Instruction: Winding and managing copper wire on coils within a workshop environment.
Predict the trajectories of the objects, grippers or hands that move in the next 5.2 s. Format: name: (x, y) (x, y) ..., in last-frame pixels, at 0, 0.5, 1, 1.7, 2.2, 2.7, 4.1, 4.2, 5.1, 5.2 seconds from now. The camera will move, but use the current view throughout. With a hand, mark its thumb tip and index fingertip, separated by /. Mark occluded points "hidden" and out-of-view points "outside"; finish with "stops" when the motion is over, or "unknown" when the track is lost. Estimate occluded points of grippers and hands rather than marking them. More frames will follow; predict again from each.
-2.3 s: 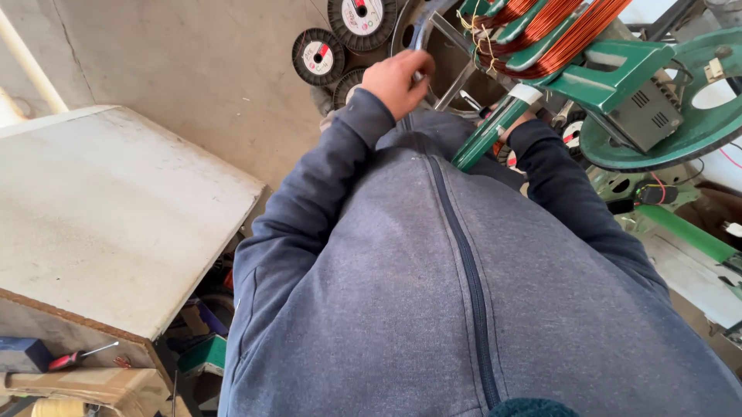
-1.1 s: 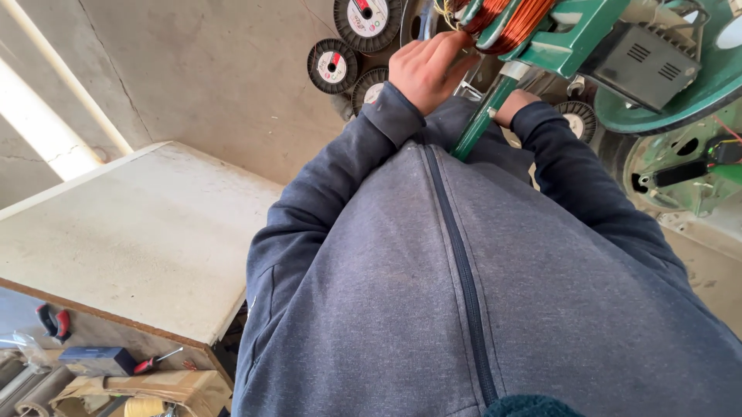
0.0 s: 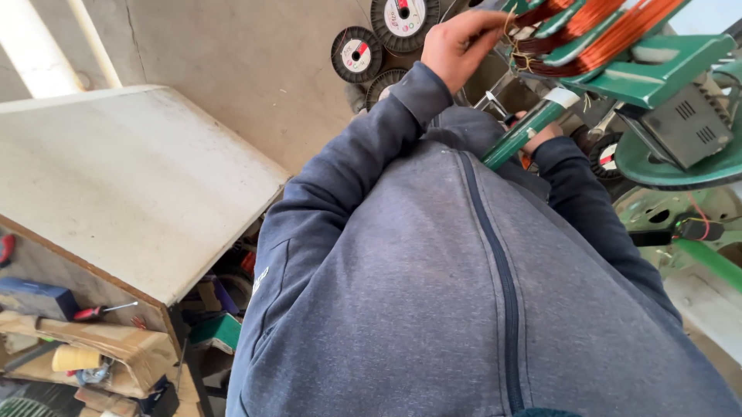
red and black cutting pliers: (509, 119) (510, 117) (504, 115) (501, 115) (503, 117) (503, 116) (505, 115) (506, 114) (511, 83) (512, 79)
yellow tie string ends: (512, 29) (506, 36) (510, 35) (498, 44) stops
left hand: (497, 35)/(505, 16) (487, 48)/(480, 5) (514, 68)/outside (481, 54)/(493, 50) (491, 76)/(485, 16) (497, 47)/(498, 27) (486, 48)/(487, 71) (490, 46)/(484, 73) (483, 51)/(471, 82) (482, 51)/(469, 83)
right hand: (506, 131)/(513, 121) (505, 128)/(514, 119) (508, 127)/(509, 119) (504, 127)/(506, 117) (505, 129)/(505, 127) (504, 127)/(506, 123) (506, 126)/(511, 114) (503, 125)/(511, 115) (502, 108)/(501, 76) (500, 107)/(506, 68)

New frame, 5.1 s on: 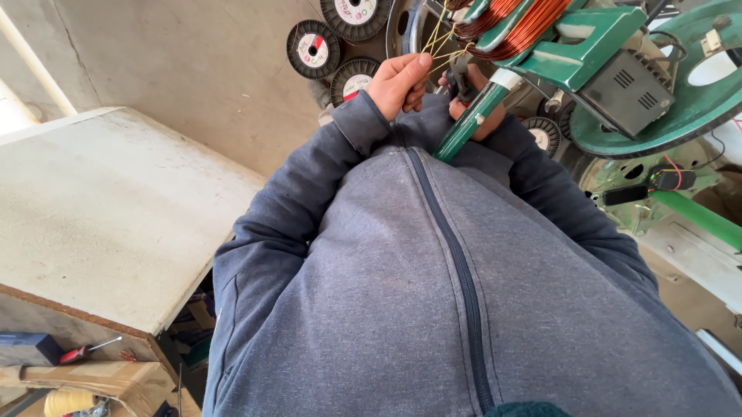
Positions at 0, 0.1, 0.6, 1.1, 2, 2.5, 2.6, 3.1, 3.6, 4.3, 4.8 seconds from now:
red and black cutting pliers: (459, 79) (460, 75) (456, 77) (456, 76) (448, 70) (448, 70) (448, 70) (451, 68) (440, 68) (430, 97) (448, 145)
wound copper wire coils: (512, 25) (512, 25) (512, 25) (512, 25) (512, 25) (512, 25) (512, 25) (512, 25) (512, 25) (512, 25) outside
green coil winding form: (504, 81) (504, 81) (504, 81) (504, 81) (504, 81) (504, 81) (504, 81) (504, 81) (504, 81) (504, 81) (455, 65)
green slotted winder arm: (586, 46) (586, 46) (586, 46) (586, 46) (586, 46) (586, 46) (586, 46) (586, 46) (586, 46) (586, 46) (488, 23)
yellow tie string ends: (436, 46) (437, 43) (433, 49) (431, 51) (425, 51) (425, 52) (425, 51) (422, 50) (413, 48) (413, 103) hidden
left hand: (424, 54)/(417, 85) (423, 54)/(416, 86) (419, 59)/(416, 89) (419, 62)/(413, 92) (409, 59)/(408, 89) (409, 60)/(408, 90) (410, 60)/(408, 90) (405, 56)/(402, 87) (396, 56)/(394, 87) (406, 106)/(396, 103) unknown
right hand: (454, 104)/(449, 73) (452, 103)/(452, 65) (445, 110)/(443, 65) (446, 108)/(441, 69) (444, 104)/(432, 65) (442, 103)/(431, 69) (442, 103)/(430, 70) (447, 99)/(440, 82) (438, 97)/(422, 62) (428, 116)/(429, 86) (442, 160)/(451, 153)

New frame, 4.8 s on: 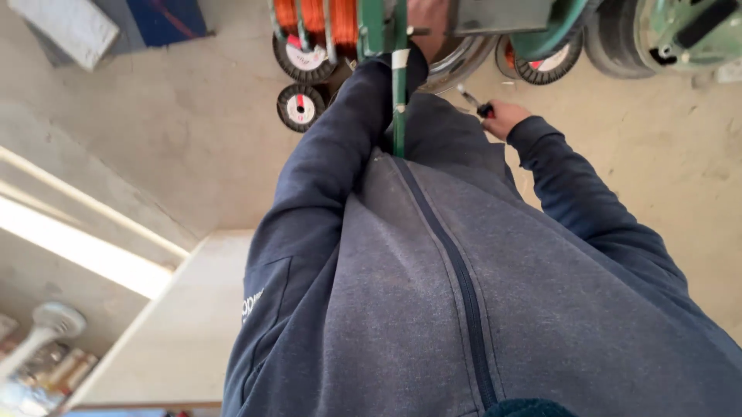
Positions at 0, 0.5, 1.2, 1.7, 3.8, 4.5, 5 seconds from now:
red and black cutting pliers: (479, 105) (476, 103) (419, 79) (368, 66) (483, 129) (518, 153) outside
wound copper wire coils: outside (327, 18) (381, 24) (381, 24) hidden hidden outside
green coil winding form: (428, 73) (408, 63) (429, 47) (429, 47) hidden hidden (276, 17)
green slotted winder arm: outside (380, 29) outside outside hidden hidden (223, 13)
right hand: (481, 122)/(486, 110) (484, 117)/(486, 106) (437, 86)/(424, 66) (382, 91)/(361, 73) (490, 141)/(492, 129) (515, 174)/(518, 163) outside

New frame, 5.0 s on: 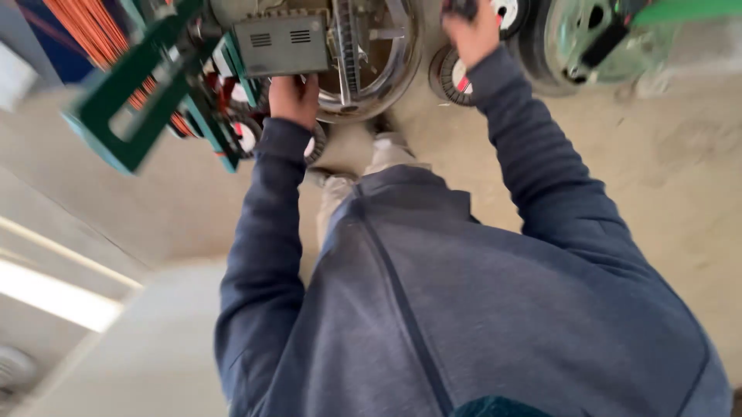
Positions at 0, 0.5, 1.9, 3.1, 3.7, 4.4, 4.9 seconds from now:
wound copper wire coils: (102, 49) hidden hidden hidden hidden hidden outside
green coil winding form: (191, 98) hidden hidden hidden hidden hidden outside
small metal tool: hidden hidden hidden hidden (415, 180) (423, 157) (362, 123)
left hand: (317, 70)/(313, 58) (329, 161)/(320, 145) (323, 378)/(310, 334) unknown

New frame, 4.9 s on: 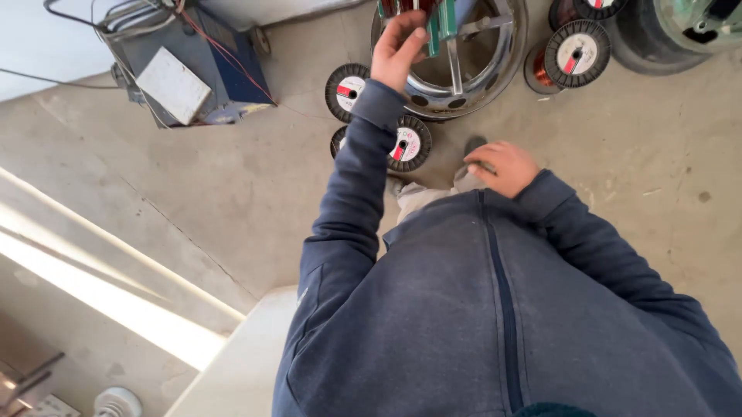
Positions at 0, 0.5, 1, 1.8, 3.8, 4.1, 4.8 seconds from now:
wound copper wire coils: (406, 12) outside outside outside outside stops
green coil winding form: (441, 23) outside outside outside outside stops
small metal tool: (485, 167) (457, 56) (452, 46) hidden hidden hidden hidden
left hand: (417, 36)/(416, 17) (402, 16)/(396, 10) (427, 23)/outside (417, 27)/outside outside outside outside
right hand: (471, 168)/(468, 159) (438, 64)/(434, 58) outside/(433, 25) (429, 79)/(421, 82) unknown

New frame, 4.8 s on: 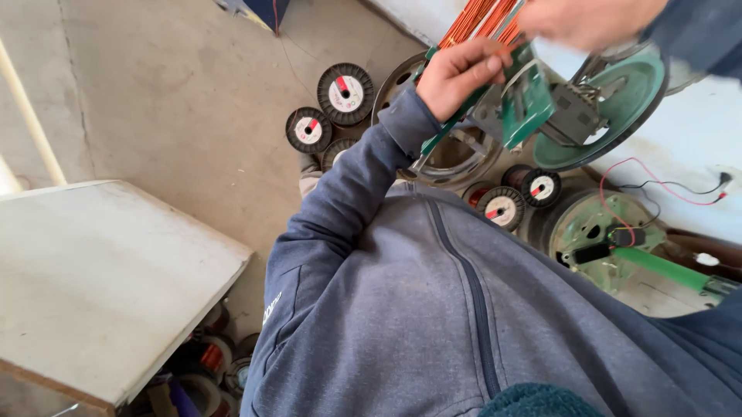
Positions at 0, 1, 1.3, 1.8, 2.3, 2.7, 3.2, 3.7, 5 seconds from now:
wound copper wire coils: (478, 25) (478, 25) (478, 25) (478, 25) (478, 25) (478, 25) (495, 32) (462, 49) (455, 74)
green coil winding form: (466, 110) (466, 110) (466, 110) (466, 110) (466, 110) (466, 110) (502, 67) (479, 102) (478, 108)
green slotted winder arm: (525, 102) (525, 102) (525, 102) (525, 102) (525, 102) (525, 102) (539, 109) (497, 140) (497, 138)
copper wire lead strands: (506, 28) (489, 50) (472, 50) (455, 67) (465, 76) (476, 75) hidden hidden hidden
left hand: (493, 62)/(505, 60) (489, 67)/(492, 53) (483, 68)/(485, 46) (462, 82)/(467, 52) (471, 96)/(467, 59) (478, 100)/(474, 63) (483, 82)/(483, 72) (461, 75)/(454, 71) (463, 83)/(459, 66)

